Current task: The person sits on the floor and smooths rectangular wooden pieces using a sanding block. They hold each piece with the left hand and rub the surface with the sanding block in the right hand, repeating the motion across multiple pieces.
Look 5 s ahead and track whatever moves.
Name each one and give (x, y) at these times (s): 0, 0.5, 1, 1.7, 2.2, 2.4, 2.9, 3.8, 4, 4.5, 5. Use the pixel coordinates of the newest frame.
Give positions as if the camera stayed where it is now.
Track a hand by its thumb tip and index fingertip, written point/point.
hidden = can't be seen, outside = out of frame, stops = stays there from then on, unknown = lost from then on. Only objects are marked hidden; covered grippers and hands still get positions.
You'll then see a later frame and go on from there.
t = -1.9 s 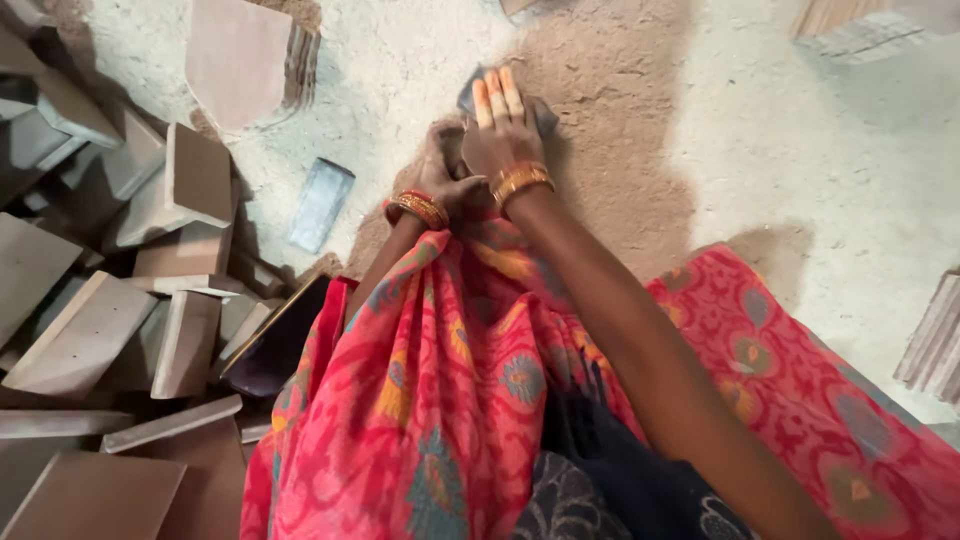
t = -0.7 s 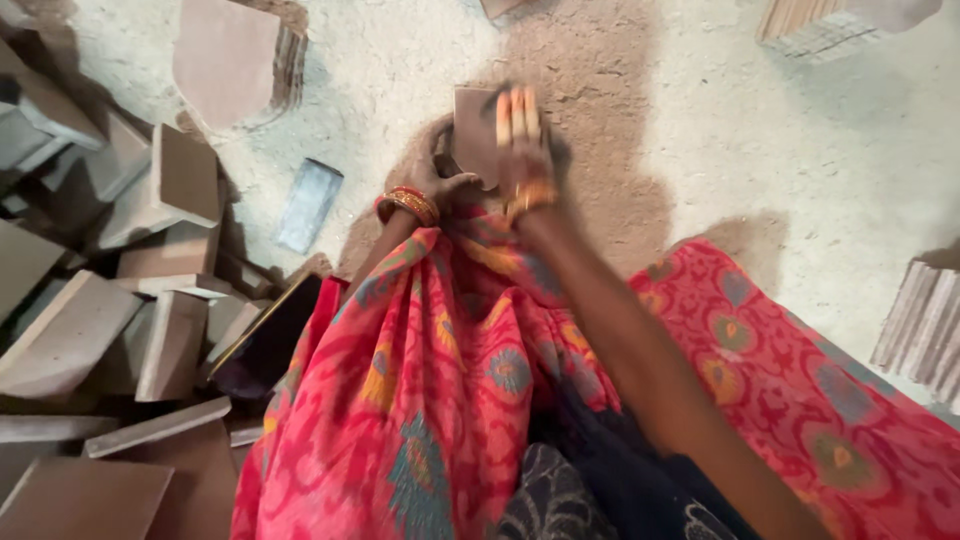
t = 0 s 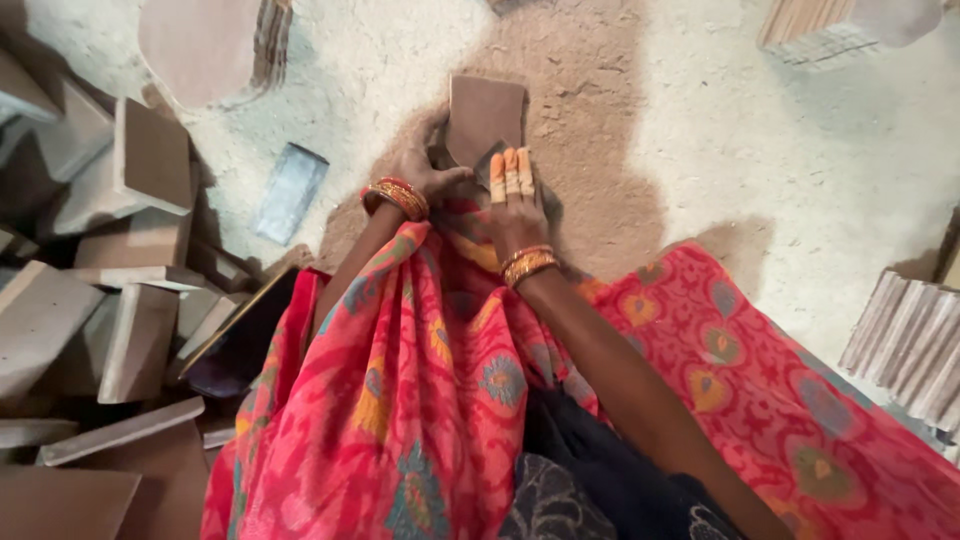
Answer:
dark grey sanding block: (513, 180) (504, 172) (488, 107) (488, 160) (537, 121) (528, 210) (527, 194) (554, 95) (551, 116) (656, 141) (657, 137)
pinkish-brown shield-shaped piece: (486, 120) (487, 117) (478, 135) (492, 153) (488, 161) (495, 159) (494, 156) (503, 114) (500, 136) (288, 55) (194, 1)
left hand: (472, 173)/(447, 106) (462, 172)/(444, 112) (450, 158)/(445, 101) (454, 137)/(449, 111) (460, 139)/(452, 105) (461, 146)/(449, 116) (466, 141)/(458, 110) (494, 124)/(497, 104) (496, 147)/(498, 124) (246, 40)/(245, 21) (252, 45)/outside
right hand: (477, 197)/(504, 147) (491, 198)/(493, 144) (450, 142)/(462, 77) (466, 170)/(464, 125) (531, 149)/(517, 99) (501, 229)/(506, 185) (500, 212)/(513, 170) (556, 162)/(556, 147) (554, 182)/(556, 171) (661, 165)/(660, 126) (640, 166)/(656, 124)

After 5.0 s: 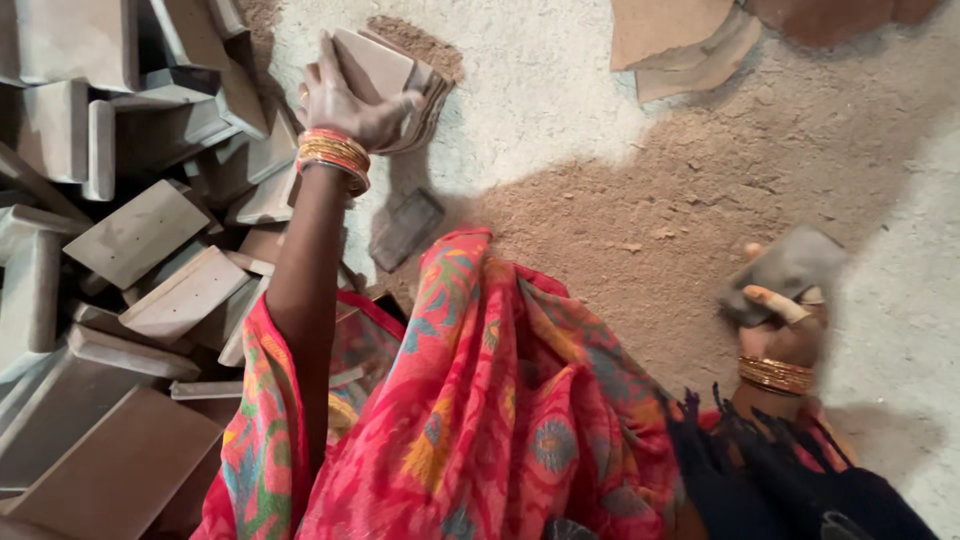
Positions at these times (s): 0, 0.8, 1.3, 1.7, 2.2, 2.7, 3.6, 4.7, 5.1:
dark grey sanding block: (785, 273) (754, 276) (758, 268) (764, 265) (684, 204) (676, 200) (669, 171) (616, 228) (622, 240)
pinkish-brown shield-shaped piece: (370, 78) (368, 108) stops
brown shield-shaped piece: (669, 25) outside (603, 101) (628, 134) (645, 204) (632, 201) (626, 197) (644, 203) (652, 207)
left hand: (410, 106)/(319, 39) (641, 79)/outside (620, 170)/(597, 98) (630, 170)/(654, 119) (607, 223)/(608, 175) (596, 213)/(608, 176) (586, 193)/(602, 169) (627, 296)/(640, 268) (629, 300)/(644, 268)
right hand: (754, 298)/(788, 258) (733, 295)/(759, 262) (736, 292)/(758, 250) (747, 300)/(740, 253) (671, 266)/(690, 237) (637, 241)/(648, 217) (636, 214)/(645, 181) (628, 230)/(607, 197) (615, 247)/(622, 222)

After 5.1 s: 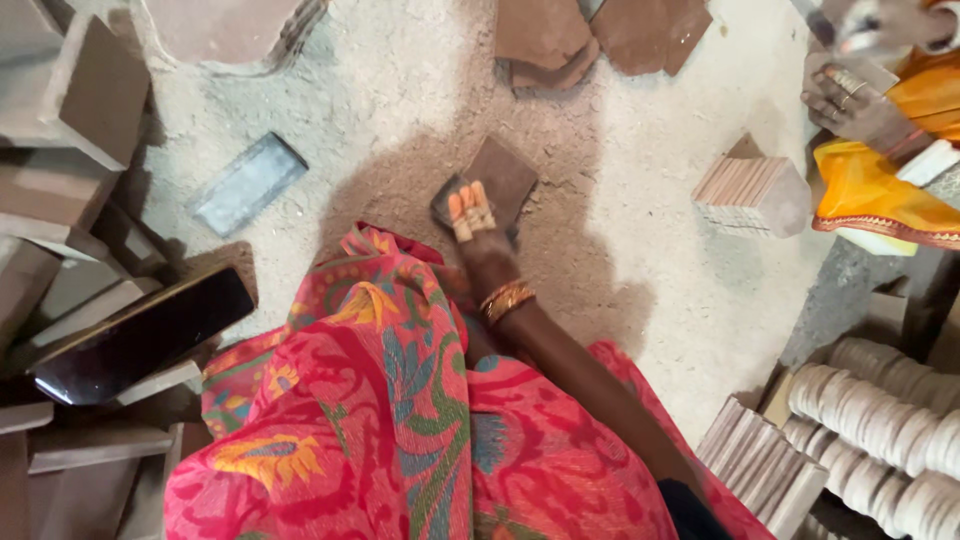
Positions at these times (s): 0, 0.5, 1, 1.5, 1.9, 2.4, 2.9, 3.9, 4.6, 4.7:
dark grey sanding block: (468, 208) (505, 267) (494, 251) (617, 216) (497, 216) (496, 169) (515, 212) (502, 244) (523, 169) (503, 176)
brown shield-shaped piece: (498, 180) (489, 182) (498, 176) (492, 157) (487, 188) (474, 178) (484, 185) (487, 191) (482, 183) (477, 186)
left hand: (468, 266)/(480, 236) (462, 240)/(486, 210) (496, 172)/(530, 136) (479, 189)/(475, 134) (454, 227)/(452, 171) (451, 217)/(433, 143) (457, 221)/(451, 153) (455, 233)/(473, 153) (463, 218)/(449, 112) (464, 214)/(444, 109)
right hand: (462, 215)/(468, 192) (488, 231)/(474, 203) (479, 241)/(489, 201) (595, 244)/(602, 238) (486, 214)/(497, 174) (480, 172)/(492, 132) (503, 234)/(504, 206) (491, 250)/(499, 210) (501, 196)/(511, 159) (492, 201)/(499, 163)

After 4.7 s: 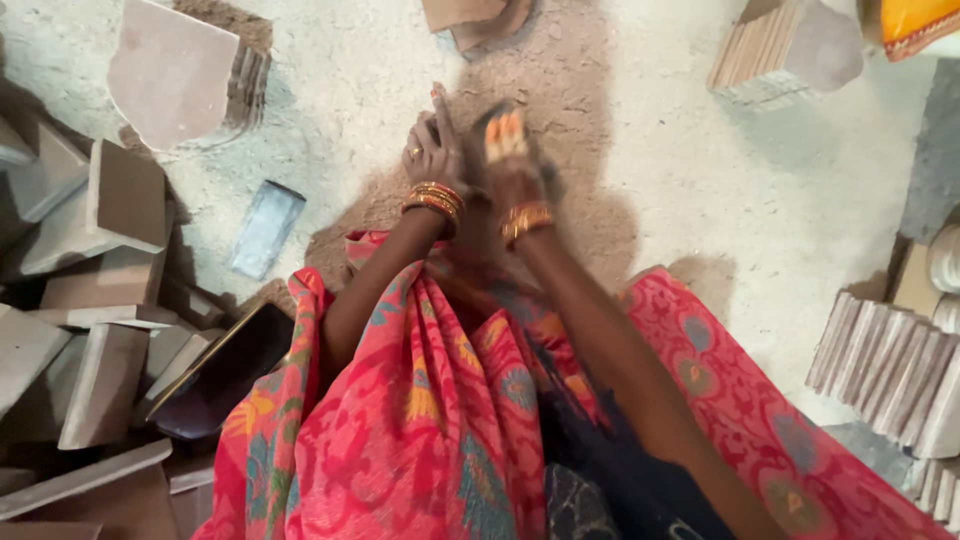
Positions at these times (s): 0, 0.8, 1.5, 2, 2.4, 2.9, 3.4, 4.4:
dark grey sanding block: (509, 137) (517, 110) (522, 145) (488, 171) (622, 183) (547, 157) (470, 163) (477, 202)
brown shield-shaped piece: (487, 156) (487, 142) (486, 136) (484, 125) (477, 123) (435, 119) (443, 151) (454, 144)
left hand: (485, 187)/(428, 94) (492, 195)/(436, 98) (452, 212)/(431, 104) (489, 152)/outside (491, 189)/(494, 89) (447, 172)/(409, 80) (461, 203)/(404, 133) (423, 282)/(417, 257)
right hand: (504, 165)/(500, 125) (505, 126)/(505, 79) (505, 125)/(504, 72) (497, 206)/(502, 163) (625, 191)/(624, 165) (545, 177)/(549, 142) (452, 153)/(444, 109) (472, 217)/(467, 190)

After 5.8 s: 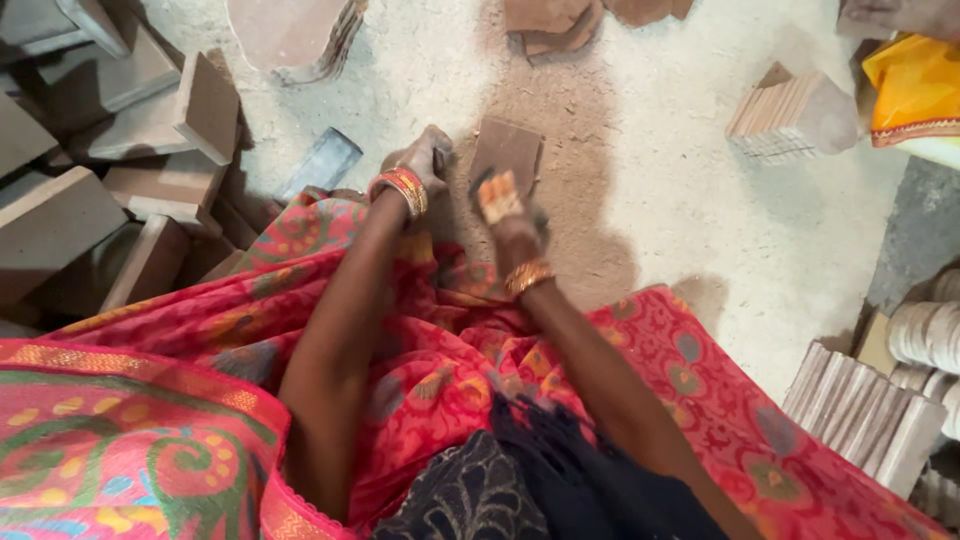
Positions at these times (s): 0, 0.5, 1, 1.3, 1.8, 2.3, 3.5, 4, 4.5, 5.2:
dark grey sanding block: (502, 198) (501, 136) (514, 143) (520, 235) (514, 198) (531, 153) (510, 130) (544, 96) (539, 128) (529, 135)
brown shield-shaped piece: (506, 158) (497, 161) (499, 172) (503, 176) (495, 160) (492, 163) (502, 90) (506, 100) (497, 117) (494, 143)
left hand: (456, 185)/(449, 144) (471, 193)/(441, 138) (471, 197)/(446, 138) (472, 206)/(445, 142) (468, 197)/(458, 133) (467, 185)/(456, 125) (474, 174)/(450, 131) (489, 122)/(477, 32) (473, 151)/(469, 65) (472, 178)/(439, 87)
right hand: (501, 196)/(489, 157) (488, 143)/(486, 98) (511, 145)/(499, 101) (512, 244)/(510, 206) (511, 199)/(505, 160) (521, 169)/(517, 163) (510, 162)/(504, 133) (531, 97)/(531, 48) (531, 136)/(526, 100) (530, 139)/(517, 97)

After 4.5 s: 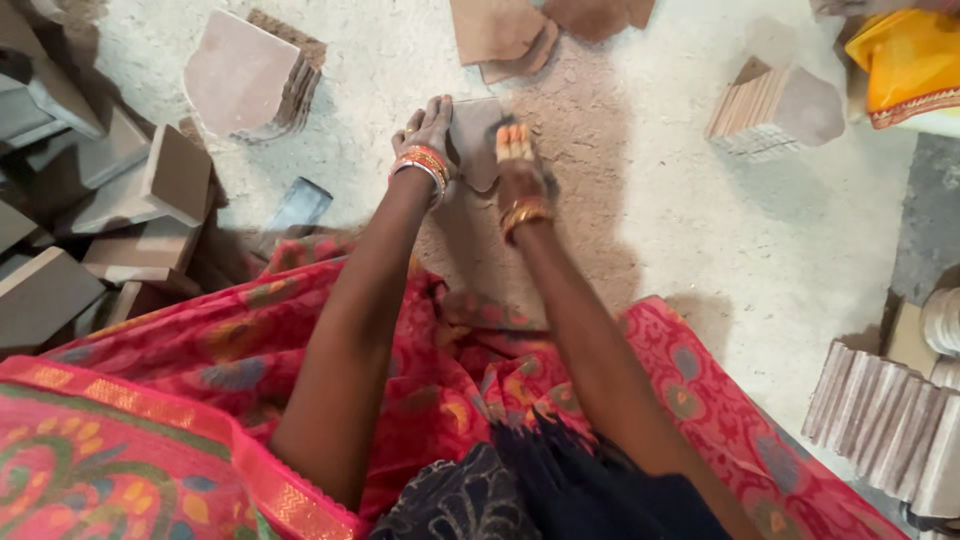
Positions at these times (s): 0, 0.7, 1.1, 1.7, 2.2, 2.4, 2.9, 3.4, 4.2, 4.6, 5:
dark grey sanding block: (518, 150) (508, 158) (467, 142) (476, 145) (473, 146) (510, 143) (525, 144) (512, 176) (505, 179) (501, 184) (511, 180)
brown shield-shaped piece: (478, 143) (476, 168) (474, 164) (480, 165) (477, 166) (473, 166) (488, 148) (488, 187) (480, 193) stops
left hand: (457, 178)/(445, 96) (458, 205)/(416, 121) (469, 206)/(404, 133) (464, 202)/(401, 131) (463, 202)/(397, 129) (467, 205)/(415, 131) (491, 138)/(467, 115) (489, 183)/(483, 155) (489, 204)/(493, 177) stops
right hand: (510, 159)/(502, 124) (509, 162)/(491, 123) (453, 146)/(443, 109) (456, 158)/(458, 112) (456, 178)/(460, 125) (464, 165)/(494, 108) (519, 134)/(525, 102) (519, 206)/(512, 192) (500, 208)/(497, 199) (502, 207)/(494, 164) (502, 192)/(501, 153)

